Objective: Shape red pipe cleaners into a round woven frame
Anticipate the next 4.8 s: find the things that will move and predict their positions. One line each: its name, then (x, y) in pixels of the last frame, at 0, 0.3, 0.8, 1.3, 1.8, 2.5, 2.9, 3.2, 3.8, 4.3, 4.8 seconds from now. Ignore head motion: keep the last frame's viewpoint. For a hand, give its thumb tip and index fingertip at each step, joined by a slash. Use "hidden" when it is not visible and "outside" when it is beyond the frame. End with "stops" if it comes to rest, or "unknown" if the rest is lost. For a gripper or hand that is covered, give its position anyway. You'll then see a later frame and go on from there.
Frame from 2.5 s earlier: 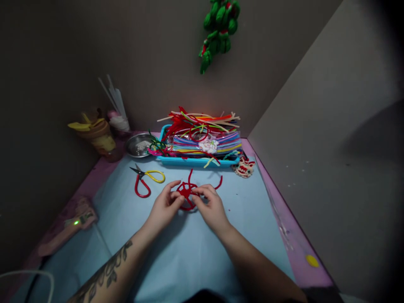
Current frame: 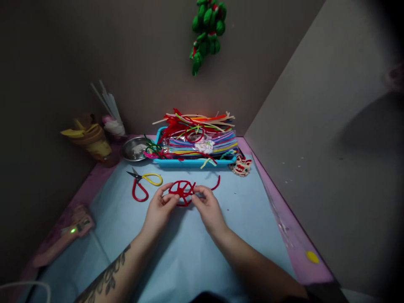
round red pipe cleaner frame: (182, 193) (181, 193) (182, 194) (181, 194) (178, 195) (184, 203) (180, 197) (182, 198) (182, 196) (183, 196) (178, 191)
left hand: (180, 194)/(172, 184) (180, 194)/(176, 186) (182, 197)/(179, 190) (180, 197)/(175, 190) (178, 195)/(168, 187) (183, 199)/(173, 185) (179, 196)/(170, 183) (181, 197)/(171, 183) (182, 197)/(172, 182) (183, 200)/(173, 182) (178, 195)/(168, 183)

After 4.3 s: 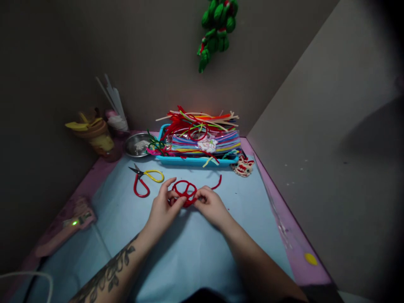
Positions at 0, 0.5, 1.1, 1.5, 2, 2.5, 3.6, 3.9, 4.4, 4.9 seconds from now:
left hand: (185, 197)/(176, 179) (180, 192)/(171, 180) (179, 188)/(170, 182) (179, 189)/(170, 183) (183, 193)/(173, 182) (186, 194)/(177, 185) (186, 194)/(175, 188) (187, 195)/(176, 189) (187, 195)/(176, 188) (179, 189)/(172, 185)
right hand: (195, 202)/(195, 203) (187, 201)/(191, 196) (187, 199)/(190, 196) (187, 201)/(189, 199) (189, 196)/(190, 198) (192, 195)/(193, 198) (189, 198)/(187, 197) (190, 197)/(188, 198) (193, 195)/(189, 197) (189, 205)/(182, 205)

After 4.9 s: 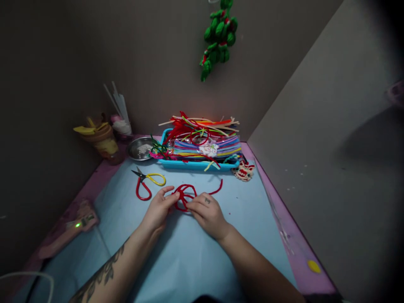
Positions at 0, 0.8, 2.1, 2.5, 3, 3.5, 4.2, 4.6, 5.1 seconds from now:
left hand: (181, 192)/(174, 188) (188, 198)/(177, 189) (187, 202)/(178, 192) (187, 200)/(177, 191) (180, 191)/(173, 183) (188, 200)/(177, 185) (190, 202)/(180, 183) (187, 197)/(175, 184) (187, 196)/(175, 183)
right hand: (191, 208)/(184, 208) (203, 192)/(205, 187) (192, 204)/(189, 208) (192, 204)/(189, 206) (199, 197)/(197, 199) (193, 201)/(190, 202) (197, 192)/(196, 187) (195, 193)/(192, 190) (196, 200)/(192, 201)

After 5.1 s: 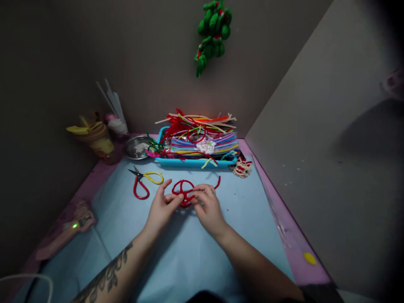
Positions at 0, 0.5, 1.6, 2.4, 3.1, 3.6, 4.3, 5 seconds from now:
left hand: (185, 194)/(172, 181) (179, 189)/(172, 182) (175, 188)/(170, 184) (183, 194)/(166, 178) (188, 199)/(174, 181) (191, 204)/(171, 178) (188, 202)/(170, 178) (187, 203)/(172, 177)
right hand: (193, 197)/(190, 199) (183, 203)/(182, 198) (192, 193)/(194, 188) (189, 199)/(190, 199) (195, 190)/(198, 194) (195, 189)/(198, 194) (192, 200)/(186, 199) (189, 199)/(189, 196)

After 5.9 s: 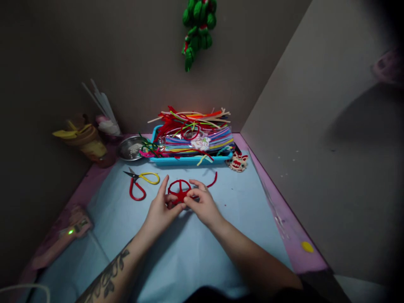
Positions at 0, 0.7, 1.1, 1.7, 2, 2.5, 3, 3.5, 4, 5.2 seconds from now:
round red pipe cleaner frame: (180, 194) (177, 193) (177, 192) (179, 192) (176, 188) (176, 188) (178, 188) (175, 187) (176, 188) (176, 191)
left hand: (185, 202)/(166, 177) (179, 195)/(161, 178) (181, 197)/(163, 178) (183, 199)/(166, 177) (179, 195)/(162, 176) (176, 191)/(162, 180) (180, 194)/(165, 180) (177, 192)/(162, 179) (178, 193)/(163, 179) (182, 198)/(164, 177)
right hand: (186, 199)/(186, 201) (192, 193)/(187, 191) (192, 195)/(185, 195) (188, 198)/(188, 195) (190, 196)/(188, 193) (183, 195)/(181, 194) (185, 198)/(188, 203) (179, 201)/(183, 201) (181, 200)/(181, 195) (189, 193)/(195, 192)

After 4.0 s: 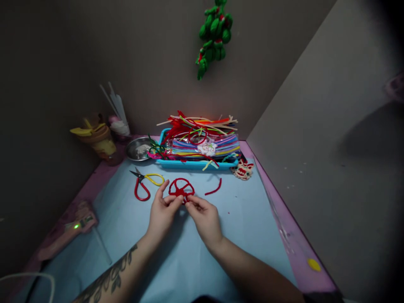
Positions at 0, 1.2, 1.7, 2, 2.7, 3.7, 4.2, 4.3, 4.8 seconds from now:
round red pipe cleaner frame: (181, 190) (181, 193) (185, 196) (185, 199) (191, 188) (186, 191) stops
left hand: (183, 195)/(169, 181) (187, 201)/(170, 178) (187, 199)/(170, 181) (185, 197)/(169, 180) (186, 201)/(177, 191) (185, 198)/(177, 186) (185, 194)/(172, 182) stops
right hand: (186, 203)/(186, 198) (195, 196)/(200, 196) (193, 197)/(196, 194) (192, 201)/(192, 204) (196, 198)/(194, 204) (189, 200)/(189, 203) stops

